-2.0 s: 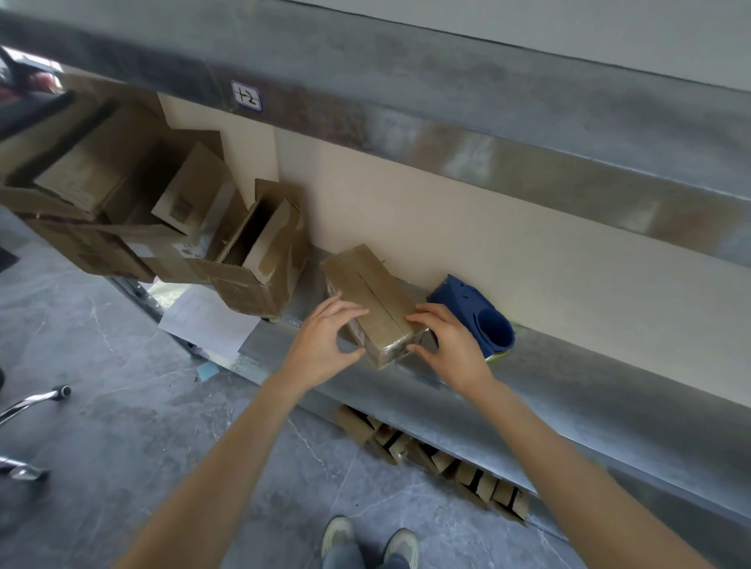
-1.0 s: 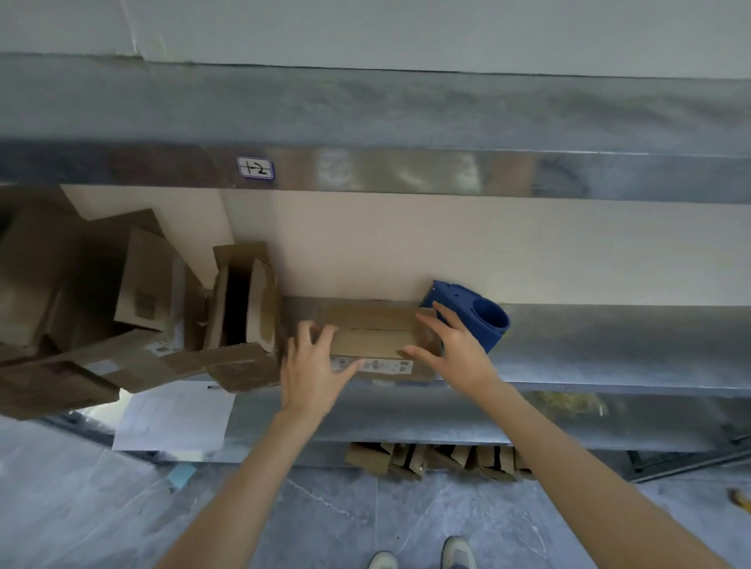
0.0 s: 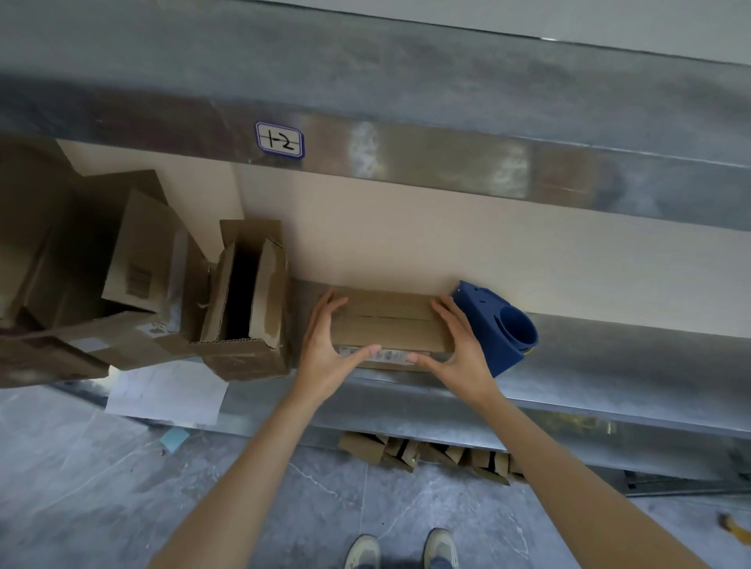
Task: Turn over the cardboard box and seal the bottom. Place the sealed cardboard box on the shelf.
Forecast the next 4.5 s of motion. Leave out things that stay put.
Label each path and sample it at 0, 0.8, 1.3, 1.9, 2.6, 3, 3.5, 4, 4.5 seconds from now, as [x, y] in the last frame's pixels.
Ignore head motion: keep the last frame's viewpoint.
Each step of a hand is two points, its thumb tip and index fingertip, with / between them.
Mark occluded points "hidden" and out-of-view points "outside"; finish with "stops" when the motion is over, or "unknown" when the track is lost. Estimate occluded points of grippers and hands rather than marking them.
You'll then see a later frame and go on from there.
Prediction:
cardboard box with white label: [391, 328] [386, 325] [388, 328] [424, 274] outside outside outside outside outside
left hand: [379, 345]/[348, 298] [373, 342]/[345, 295] [372, 352]/[339, 301] [396, 301]/[359, 247] [701, 320]/[682, 245] outside outside outside outside
right hand: [406, 353]/[432, 299] [409, 335]/[424, 298] [406, 345]/[438, 294] [448, 304]/[495, 248] outside outside outside outside outside

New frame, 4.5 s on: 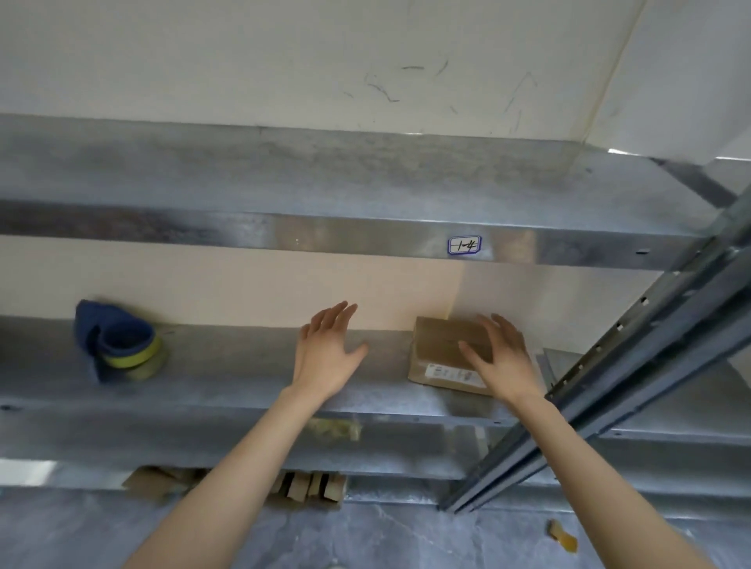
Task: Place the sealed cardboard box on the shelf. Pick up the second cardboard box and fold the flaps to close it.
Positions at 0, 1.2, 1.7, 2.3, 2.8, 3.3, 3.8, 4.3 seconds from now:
left hand: [363, 339]/[352, 303] outside outside outside outside outside outside outside
right hand: [462, 341]/[477, 314] outside outside outside outside outside outside outside

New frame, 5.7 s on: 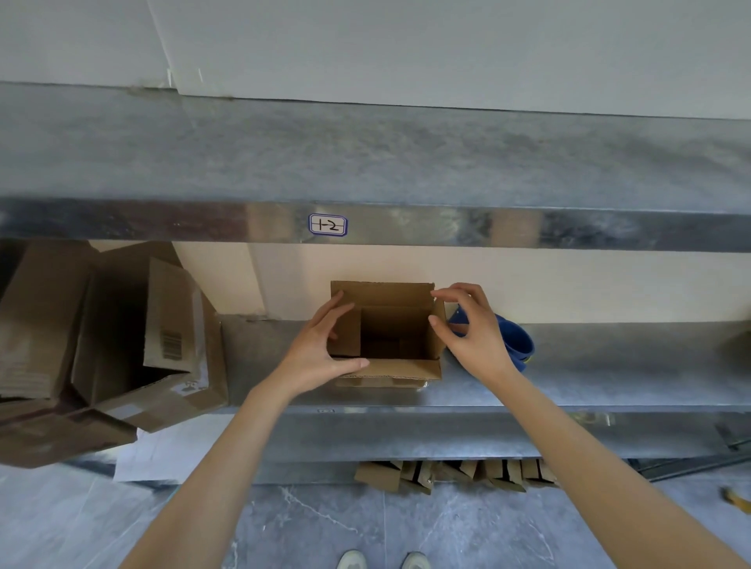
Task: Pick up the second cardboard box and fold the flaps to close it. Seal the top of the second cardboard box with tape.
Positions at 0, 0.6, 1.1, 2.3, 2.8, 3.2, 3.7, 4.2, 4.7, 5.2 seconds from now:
small cardboard box with torn patches: [386, 336] [383, 339] [382, 345] [391, 349] [393, 350] [392, 351] [394, 370] [390, 375] [390, 369] [390, 369]
blue tape dispenser: [507, 339] [507, 339] [507, 339] [478, 342] [481, 342] [485, 328] [410, 321] [405, 328] [410, 330] [403, 343]
left hand: [367, 362]/[356, 304] [353, 341]/[335, 292] [348, 345]/[342, 325] [370, 351]/[364, 327] [373, 354]/[368, 326] [367, 354]/[362, 327] [371, 359]/[358, 320] [368, 355]/[359, 323] [349, 330]/[353, 308] [348, 325]/[370, 313]
right hand: [432, 317]/[433, 296] [411, 349]/[422, 304] [425, 333]/[424, 322] [480, 337]/[493, 312] [483, 353]/[480, 313] [489, 341]/[486, 295] [408, 332]/[399, 282] [402, 329]/[382, 295] [403, 348]/[387, 296] [398, 359]/[378, 311]

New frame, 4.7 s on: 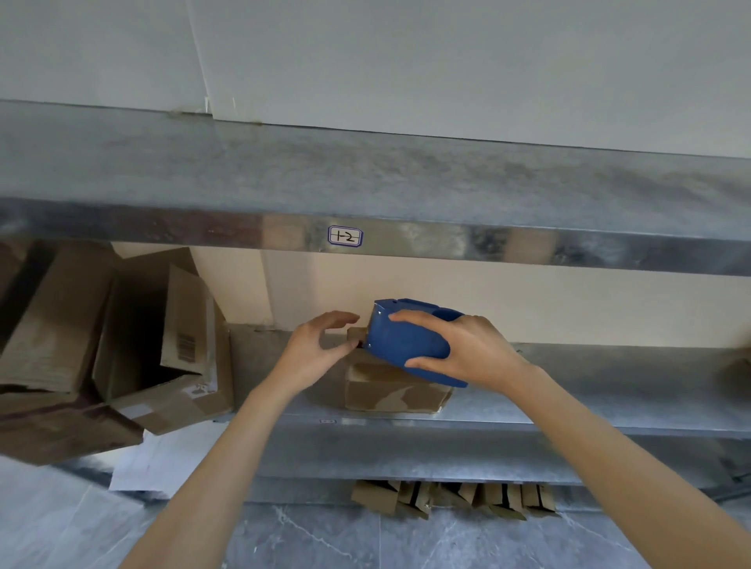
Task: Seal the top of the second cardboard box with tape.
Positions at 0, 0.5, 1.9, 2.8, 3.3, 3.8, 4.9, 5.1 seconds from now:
blue tape dispenser: [414, 340] [408, 352] [473, 346] [460, 348] [457, 344] stops
left hand: [355, 340]/[359, 319] [354, 334]/[376, 323] [359, 354]/[343, 294] [356, 361]/[342, 310] [358, 362]/[347, 312] [343, 349]/[314, 321] [344, 355]/[335, 325] [342, 355]/[333, 331]
right hand: [406, 358]/[393, 308] [402, 367]/[384, 321] [453, 357]/[437, 311] [437, 358]/[419, 320] [433, 351]/[414, 318] stops

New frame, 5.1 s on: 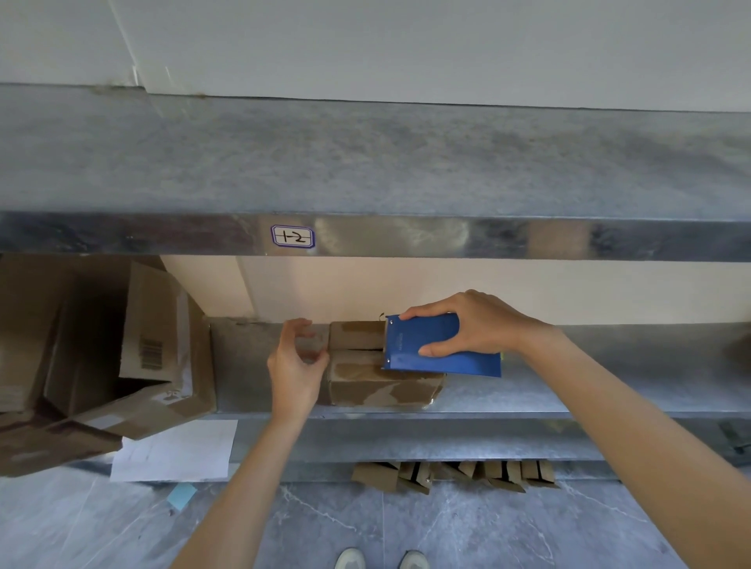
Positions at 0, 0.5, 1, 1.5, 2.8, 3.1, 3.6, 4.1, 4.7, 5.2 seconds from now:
small cardboard box with torn patches: [377, 370] [377, 372] [387, 372] [393, 369] [397, 363] [396, 364] [383, 364] [381, 364] [365, 370] [365, 370]
blue tape dispenser: [440, 345] [438, 346] [441, 350] [480, 347] [491, 356] [484, 361] [459, 352] [458, 353] [467, 350] [467, 350]
left hand: [324, 351]/[313, 326] [378, 362]/[365, 318] [394, 384]/[376, 321] [390, 384]/[376, 321] [394, 381]/[380, 322] [394, 381]/[379, 321] [383, 383]/[365, 321] [379, 378]/[361, 321] [361, 385]/[345, 328] [360, 385]/[344, 328]
right hand: [416, 348]/[397, 312] [417, 352]/[398, 314] [427, 352]/[401, 314] [466, 349]/[434, 312] [466, 360]/[439, 326] [457, 364]/[438, 326] [455, 356]/[455, 310] [454, 353]/[466, 312] [427, 344]/[419, 318] [417, 353]/[415, 326]

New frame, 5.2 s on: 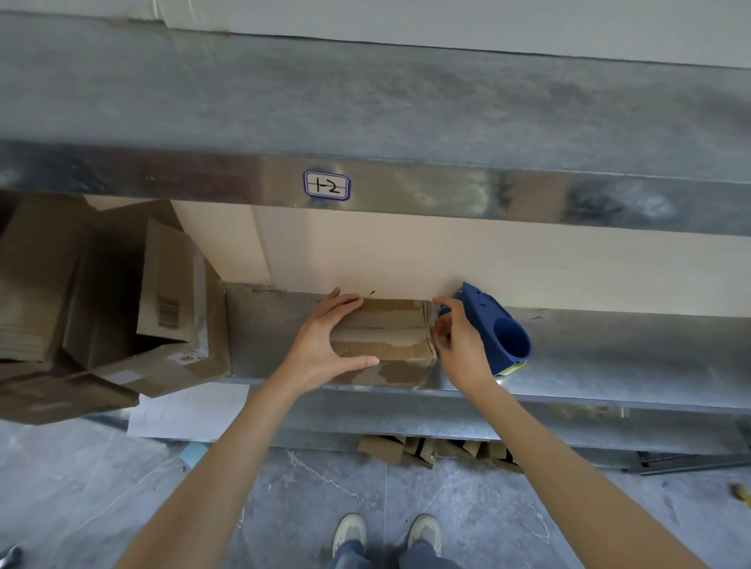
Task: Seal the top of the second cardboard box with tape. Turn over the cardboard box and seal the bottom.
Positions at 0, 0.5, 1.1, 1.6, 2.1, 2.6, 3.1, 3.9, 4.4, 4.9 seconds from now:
small cardboard box with torn patches: [383, 343] [381, 341] [374, 343] [378, 340] [377, 339] [373, 332] [382, 327] [401, 334] stops
blue tape dispenser: [493, 330] [493, 330] [493, 330] [493, 330] [493, 330] [493, 330] [493, 330] [493, 332] [490, 332] [523, 314]
left hand: [378, 356]/[363, 299] [383, 358]/[362, 291] [370, 350]/[367, 303] [367, 318]/[349, 286] [359, 323]/[343, 284] [360, 332]/[325, 292] [364, 314]/[346, 283] [380, 332]/[339, 288] [385, 355]/[347, 313] [381, 348]/[350, 313]
right hand: [436, 329]/[436, 301] [398, 307]/[392, 287] [377, 345]/[366, 301] [372, 318]/[402, 275] [408, 309]/[414, 283] [418, 308]/[416, 303] [423, 319]/[421, 303] [473, 344]/[471, 303] [480, 350]/[464, 299] [482, 312]/[483, 274]

